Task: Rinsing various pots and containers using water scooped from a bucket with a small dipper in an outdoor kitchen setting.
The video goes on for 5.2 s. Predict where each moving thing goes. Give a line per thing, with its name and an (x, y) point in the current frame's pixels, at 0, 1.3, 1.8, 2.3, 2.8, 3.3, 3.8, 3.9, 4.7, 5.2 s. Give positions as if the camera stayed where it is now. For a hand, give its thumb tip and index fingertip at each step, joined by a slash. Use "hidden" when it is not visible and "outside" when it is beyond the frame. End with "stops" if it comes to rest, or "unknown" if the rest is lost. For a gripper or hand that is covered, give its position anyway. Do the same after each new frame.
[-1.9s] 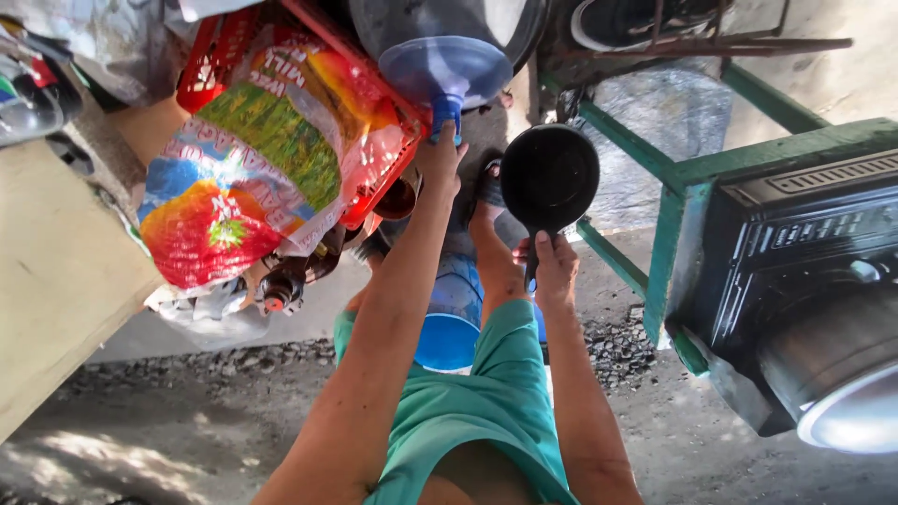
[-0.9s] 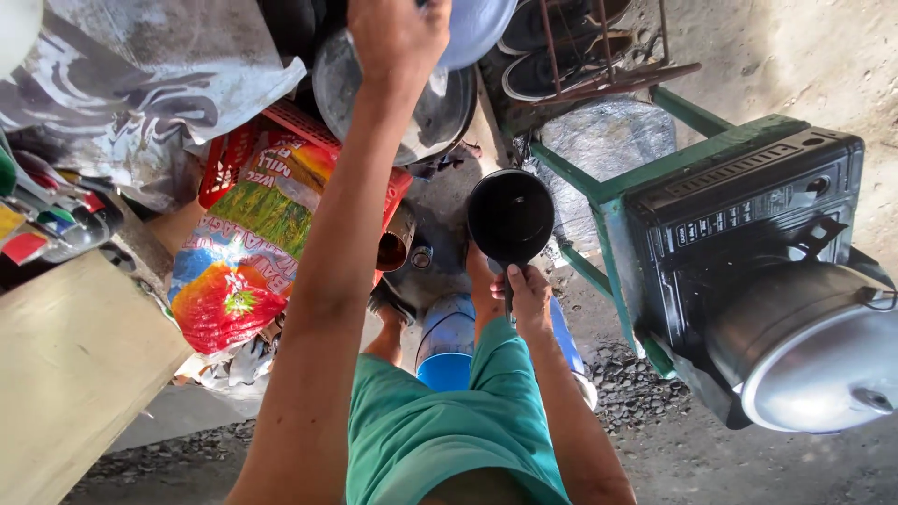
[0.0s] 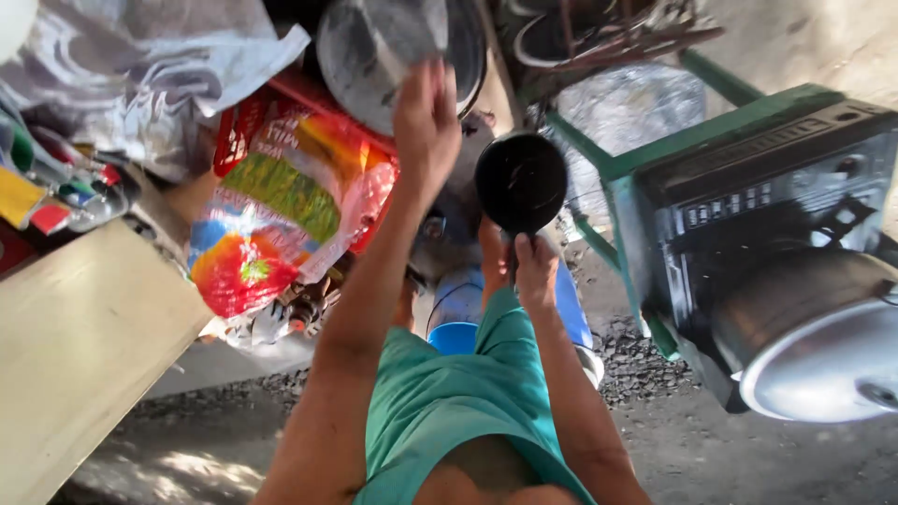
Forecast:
black plastic dipper: (521, 184) (354, 223) (370, 186) (375, 187) (369, 199) (371, 215) (351, 233) (351, 230) (384, 205) (370, 229)
large gray metal basin: (393, 56) (393, 56) (421, 82) (422, 84) (413, 85) (412, 86) (487, 77) (516, 62) hidden hidden
left hand: (450, 74)/(442, 77) (362, 270)/(369, 274) (380, 237)/(389, 242) (382, 239)/(389, 247) (377, 246)/(384, 256) (375, 259)/(383, 270) (357, 277)/(372, 282) (355, 275)/(368, 280) (387, 259)/(392, 268) (376, 275)/(383, 278)
right hand: (517, 240)/(508, 256) (409, 216)/(415, 214) (494, 41)/(515, 28) (486, 37)/(493, 35) (484, 45)/(475, 64) (494, 5)/(491, 21) (567, 123)/(567, 86) (576, 129)/(570, 89) unknown

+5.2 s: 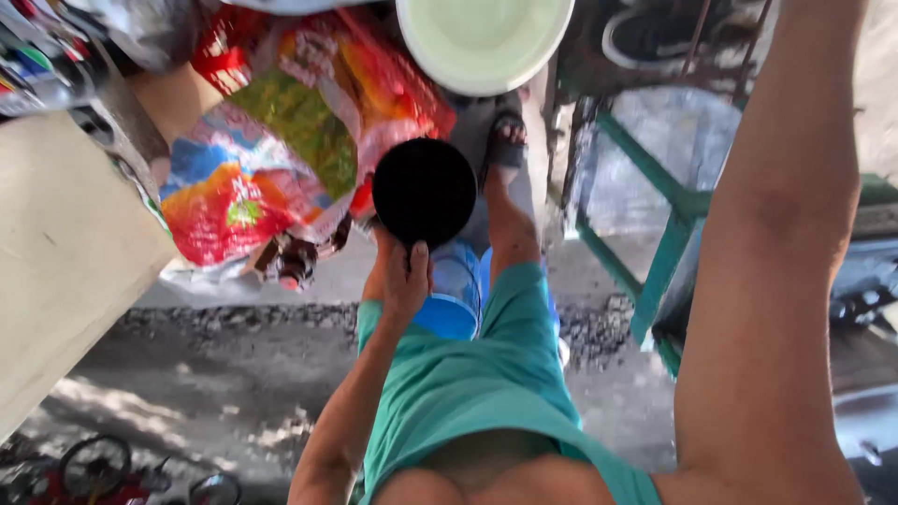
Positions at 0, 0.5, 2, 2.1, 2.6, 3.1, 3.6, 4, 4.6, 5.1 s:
black plastic dipper: (424, 192) (406, 148) (496, 72) (490, 72) (471, 54) (476, 52) (476, 49) (474, 50) (516, 61) (519, 57)
white bucket: (484, 34) (484, 34) (484, 34) (484, 34) (484, 34) (484, 34) (484, 34) (484, 34) (371, 54) (399, 65)
dark rag: hidden hidden hidden hidden hidden hidden (366, 137) (394, 125) stops
left hand: (423, 246)/(426, 250) (412, 213)/(415, 223) (473, 118)/(462, 93) (471, 124)/(455, 96) (462, 103)/(452, 88) (461, 98)/(446, 77) (455, 91)/(439, 68) (463, 91)/(448, 71) (496, 118)/(479, 86) (505, 130)/(486, 102)

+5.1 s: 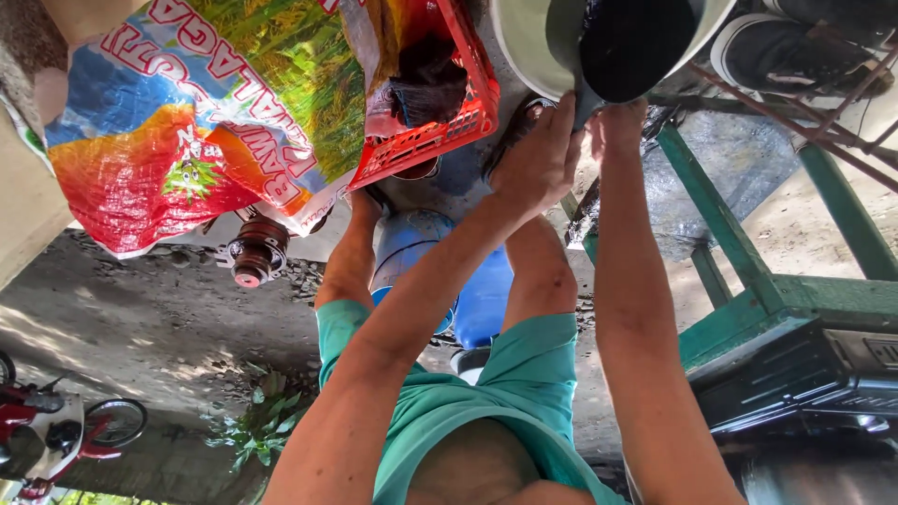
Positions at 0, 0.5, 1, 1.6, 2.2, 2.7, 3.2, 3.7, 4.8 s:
black plastic dipper: (631, 45) (632, 62) (629, 62) (630, 66) (631, 70) (638, 70) (595, 60) (616, 64) (616, 64)
white bucket: (540, 39) (537, 54) (536, 53) (591, 98) (561, 65) (559, 57) (653, 68) (642, 98) (580, 156)
left hand: (581, 136)/(567, 92) (600, 167)/(587, 117) (569, 148)/(562, 103) (552, 91)/(547, 84) (576, 125)/(566, 82) (577, 147)/(566, 119) (548, 132)/(542, 84) (466, 256)/(462, 228) (456, 327)/(455, 329)
right hand: (609, 81)/(610, 74) (632, 81)/(634, 75) (653, 83)/(620, 53) (660, 89)/(623, 61) (624, 77)/(591, 48) (633, 55)/(589, 28) (617, 113)/(581, 105) (687, 112)/(636, 120) (675, 90)/(628, 127)

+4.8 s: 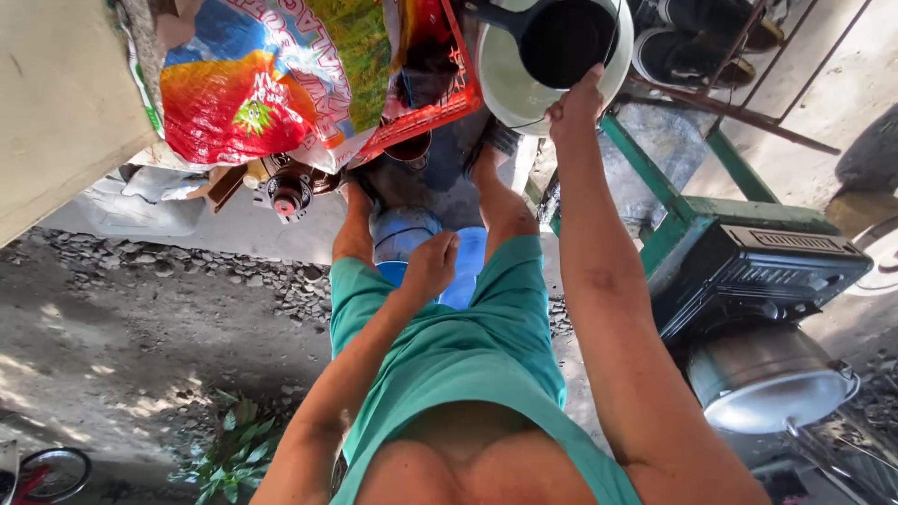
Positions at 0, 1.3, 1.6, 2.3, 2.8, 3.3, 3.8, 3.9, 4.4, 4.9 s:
black plastic dipper: (565, 42) hidden hidden (509, 160) (455, 211) (466, 237) (415, 256) (414, 260) (406, 292) (372, 300)
white bucket: (544, 77) (547, 93) (547, 95) hidden hidden hidden hidden hidden hidden hidden
right hand: (608, 55)/(578, 84) (588, 128)/(572, 134) (577, 123)/(568, 126) (554, 151)/(537, 144) (483, 237)/(473, 216) (486, 266)/(482, 233) (425, 278)/(441, 256) (422, 282)/(439, 263) (407, 294)/(425, 277) (379, 309)/(388, 293)

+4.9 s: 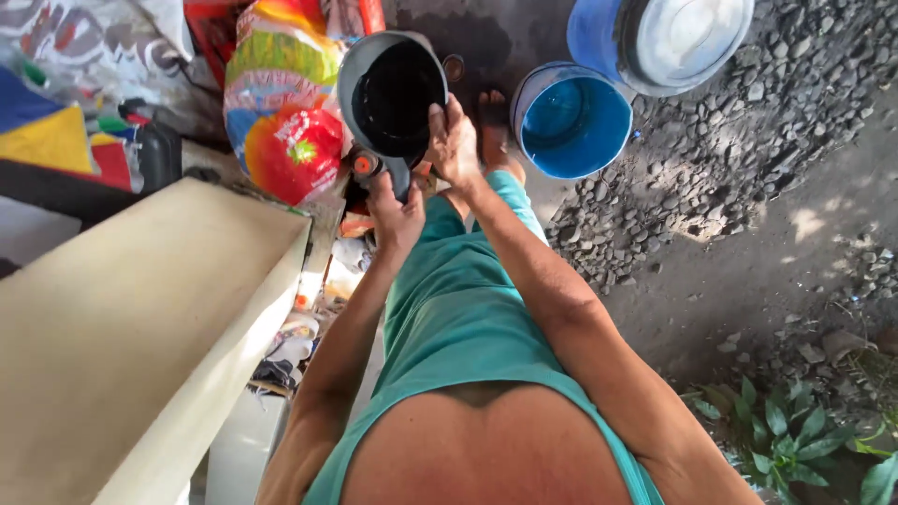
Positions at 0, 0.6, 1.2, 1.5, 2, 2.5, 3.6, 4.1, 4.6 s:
black plastic dipper: (391, 97) (390, 125) (378, 128) (375, 126) (399, 118) (392, 72) outside hidden hidden
left hand: (414, 181)/(395, 168) (413, 206)/(396, 197) (405, 210)/(389, 205) (404, 207)/(390, 203) (433, 185)/(419, 177) (420, 152)/(407, 149) outside outside outside
right hand: (430, 104)/(434, 94) (435, 141)/(444, 124) (447, 152)/(435, 130) (442, 161)/(430, 135) (441, 138)/(438, 123) (433, 97)/(437, 91) outside outside outside

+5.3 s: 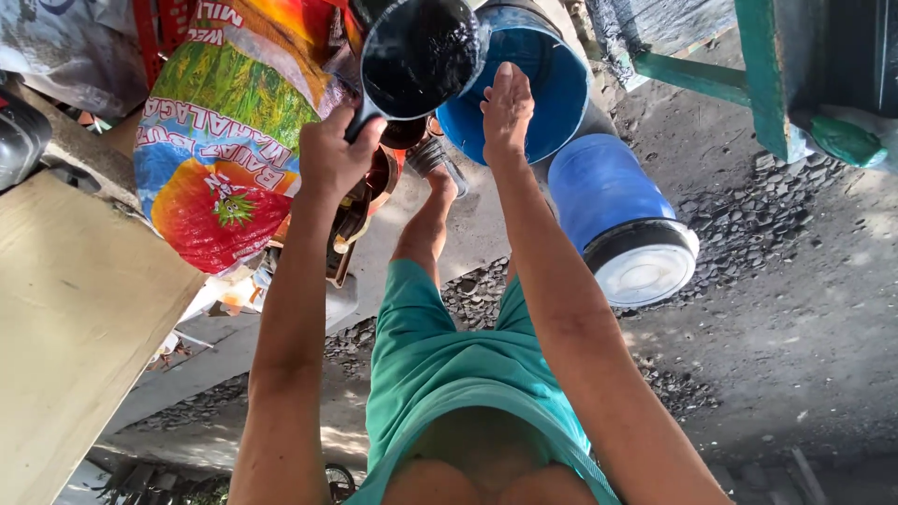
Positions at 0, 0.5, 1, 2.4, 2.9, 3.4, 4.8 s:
black plastic dipper: (420, 59) (423, 67) (458, 92) hidden (403, 8) (425, 70) hidden
left hand: (381, 118)/(367, 116) (418, 163)/(403, 151) (437, 184)/(422, 161) unknown
right hand: (502, 68)/(496, 65) (479, 87)/(502, 80) (504, 101)/(489, 95) (495, 118)/(499, 112) (500, 118)/(505, 111) (497, 80)/(497, 77) (497, 93)/(498, 87)

